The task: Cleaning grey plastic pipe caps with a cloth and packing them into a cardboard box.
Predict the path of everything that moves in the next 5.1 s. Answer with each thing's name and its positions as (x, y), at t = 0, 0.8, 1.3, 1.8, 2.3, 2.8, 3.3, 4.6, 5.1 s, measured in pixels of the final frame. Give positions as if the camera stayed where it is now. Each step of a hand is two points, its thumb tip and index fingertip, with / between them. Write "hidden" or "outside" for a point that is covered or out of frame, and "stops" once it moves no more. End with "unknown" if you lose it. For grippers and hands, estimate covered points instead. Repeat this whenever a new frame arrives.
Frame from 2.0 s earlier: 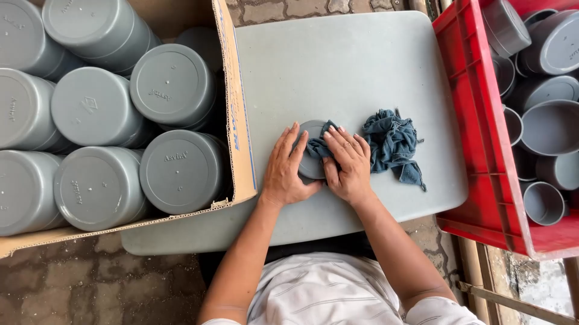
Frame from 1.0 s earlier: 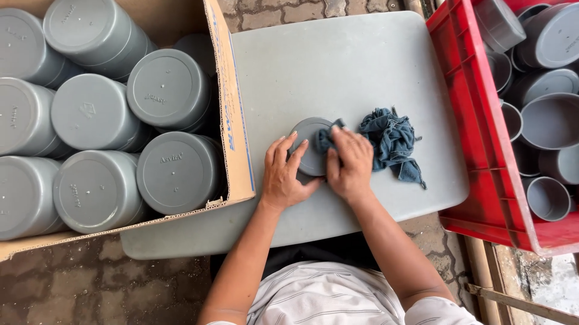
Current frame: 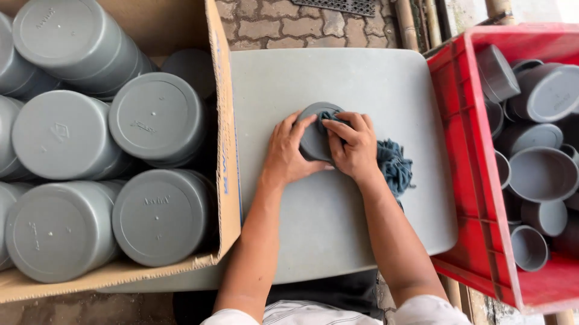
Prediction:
dark blue wiping cloth: (331, 122) (338, 120) (344, 121) (337, 123) (326, 134) (322, 137) (325, 133) (350, 118) (345, 115)
left hand: (329, 168)/(316, 115) (338, 170)/(314, 116) (339, 168)/(315, 112) (337, 162)/(309, 112) (320, 161)/(314, 113) (324, 155)/(314, 117) (325, 156)/(318, 115) (334, 164)/(317, 114) (332, 164)/(317, 115)
right hand: (331, 129)/(323, 122) (338, 129)/(335, 115) (336, 134)/(337, 116) (327, 142)/(324, 131) (314, 159)/(309, 143) (311, 160)/(307, 148) (313, 156)/(312, 141) (341, 132)/(342, 118) (339, 132)/(338, 116)

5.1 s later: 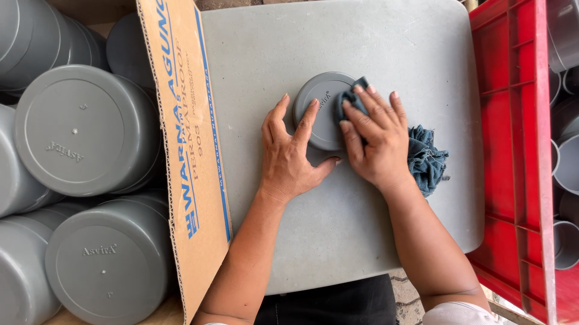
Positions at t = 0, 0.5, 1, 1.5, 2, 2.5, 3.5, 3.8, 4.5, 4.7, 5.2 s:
grey plastic pipe cap: (329, 111) (331, 114) (332, 123) (328, 123) (327, 122) (324, 116) (320, 113) (323, 114) (325, 132) (331, 132) (335, 136)
dark blue wiping cloth: (352, 101) (347, 108) (328, 126) (336, 118) (350, 113) (342, 118) (344, 105) (354, 106) (369, 119) (373, 118) (375, 130)
left hand: (335, 161)/(316, 102) (334, 157)/(315, 114) (331, 148)/(313, 125) (337, 154)/(316, 111) (337, 161)/(322, 105) (335, 152)/(312, 103) (333, 145)/(309, 105) (331, 153)/(310, 114) (340, 173)/(286, 100) (327, 157)/(295, 97) (312, 154)/(298, 109)
right hand: (344, 124)/(343, 102) (338, 132)/(337, 112) (316, 153)/(314, 133) (324, 146)/(320, 126) (334, 137)/(335, 118) (328, 143)/(334, 132) (328, 138)/(333, 110) (343, 127)/(345, 102) (379, 130)/(372, 97) (389, 126)/(375, 96) (399, 136)/(378, 105)

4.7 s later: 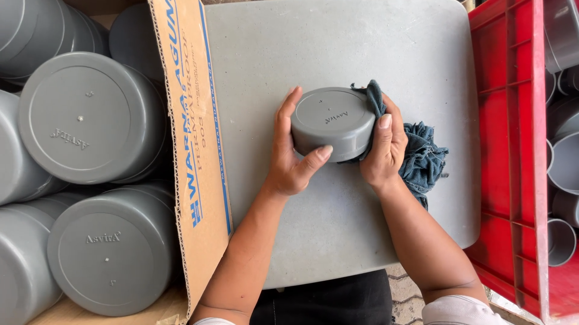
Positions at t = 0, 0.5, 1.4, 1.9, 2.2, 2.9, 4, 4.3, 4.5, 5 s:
grey plastic pipe cap: (332, 124) (336, 128) (338, 139) (330, 139) (336, 134) (330, 125) (335, 126) (332, 127) (331, 131) (338, 134)
dark blue wiping cloth: (374, 110) (375, 122) (367, 135) (369, 132) (364, 133) (362, 136) (365, 133) (360, 132) (362, 135) (379, 120)
left hand: (328, 148)/(296, 88) (313, 145)/(299, 101) (347, 173)/(320, 119) (337, 169)/(326, 128) (326, 152)/(313, 110) (333, 148)/(296, 98) (332, 144)/(302, 91) (352, 162)/(311, 104) (331, 147)/(301, 96) (336, 148)/(315, 118)
right hand: (389, 118)/(376, 89) (399, 128)/(378, 97) (379, 152)/(366, 119) (372, 153)/(396, 119) (379, 143)/(365, 115) (381, 131)/(368, 107) (386, 137)/(371, 111) (367, 152)/(359, 122) (379, 143)/(367, 117) (394, 134)/(384, 103)

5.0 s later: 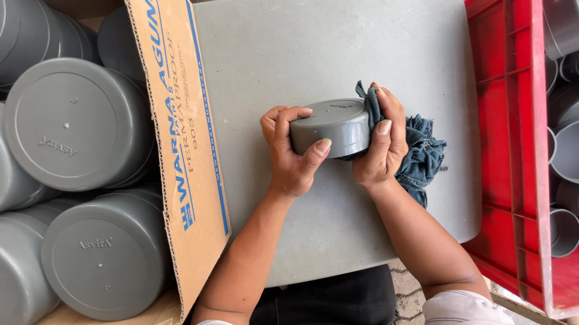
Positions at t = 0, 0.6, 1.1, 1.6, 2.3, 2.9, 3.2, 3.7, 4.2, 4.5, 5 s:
grey plastic pipe cap: (330, 128) (330, 124) (329, 124) (326, 118) (329, 118) (335, 121) (328, 118) (334, 120) (330, 109) (327, 124) (320, 134)
dark blue wiping cloth: (372, 113) (369, 120) (365, 122) (361, 121) (355, 125) (363, 124) (355, 120) (370, 116) (358, 130) (357, 126) (346, 120)
left hand: (329, 143)/(307, 113) (328, 144)/(298, 100) (326, 138)/(307, 107) (326, 137)/(297, 96) (340, 147)/(319, 101) (338, 152)/(305, 92) (335, 149)/(308, 92) (340, 153)/(325, 103) (301, 131)/(293, 92) (307, 133)/(300, 99) (304, 116)/(297, 104)
right hand: (387, 127)/(376, 95) (376, 140)/(371, 95) (378, 143)/(367, 99) (376, 130)/(363, 97) (355, 151)/(356, 112) (373, 147)/(364, 105) (357, 147)/(354, 102) (385, 130)/(377, 87) (386, 111)/(371, 82) (354, 126)/(371, 108) (345, 116)/(349, 101)

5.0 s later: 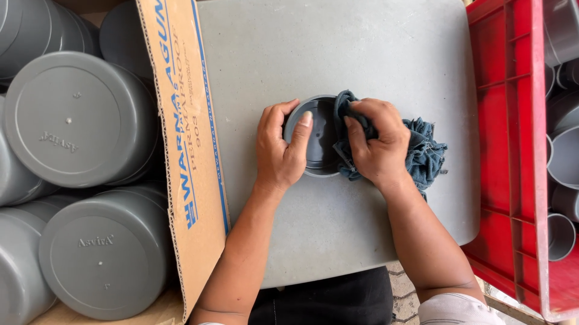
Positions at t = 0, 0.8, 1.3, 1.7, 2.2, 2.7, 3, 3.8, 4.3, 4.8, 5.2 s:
grey plastic pipe cap: (323, 135) (332, 167) (338, 161) (338, 177) (337, 181) (334, 174) (343, 172) (335, 177) (334, 182) (333, 180) (333, 165)
dark blue wiping cloth: (348, 122) (342, 133) (357, 137) (346, 145) (348, 150) (344, 147) (345, 146) (344, 148) (343, 154) (343, 151) (350, 145)
left hand: (308, 117)/(301, 105) (329, 136)/(317, 136) (322, 135)/(326, 125) (328, 146)/(330, 137) (330, 153)/(327, 146) (326, 142)/(325, 140) (322, 144)/(325, 142) (329, 143)/(328, 136) (329, 144)/(333, 136) (330, 148)/(333, 132) (325, 137)/(326, 125)
right hand: (348, 118)/(352, 104) (340, 138)/(340, 117) (363, 141)/(366, 132) (353, 154)/(357, 145) (342, 160)/(337, 133) (341, 144)/(335, 130) (352, 141)/(345, 129) (343, 148)/(337, 135) (338, 152)/(333, 143) (338, 151)/(331, 141) (352, 140)/(351, 128)

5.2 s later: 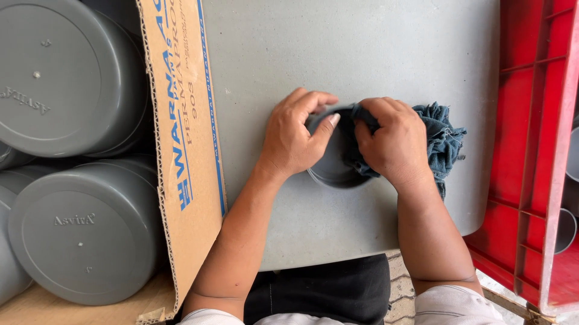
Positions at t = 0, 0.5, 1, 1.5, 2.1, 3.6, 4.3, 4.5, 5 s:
left hand: (334, 116)/(337, 102) (322, 103)/(335, 94) (319, 103)/(329, 90) (318, 102)/(328, 94) (319, 97)/(328, 83) (321, 103)/(330, 92) (331, 110)/(336, 99) stops
right hand: (361, 122)/(361, 108) (362, 116)/(361, 101) (364, 116)/(361, 103) (362, 118)/(361, 103) (364, 113)/(366, 99) (358, 119)/(358, 103) (358, 121)/(359, 107) (345, 126)/(343, 114) (348, 123)/(345, 111)

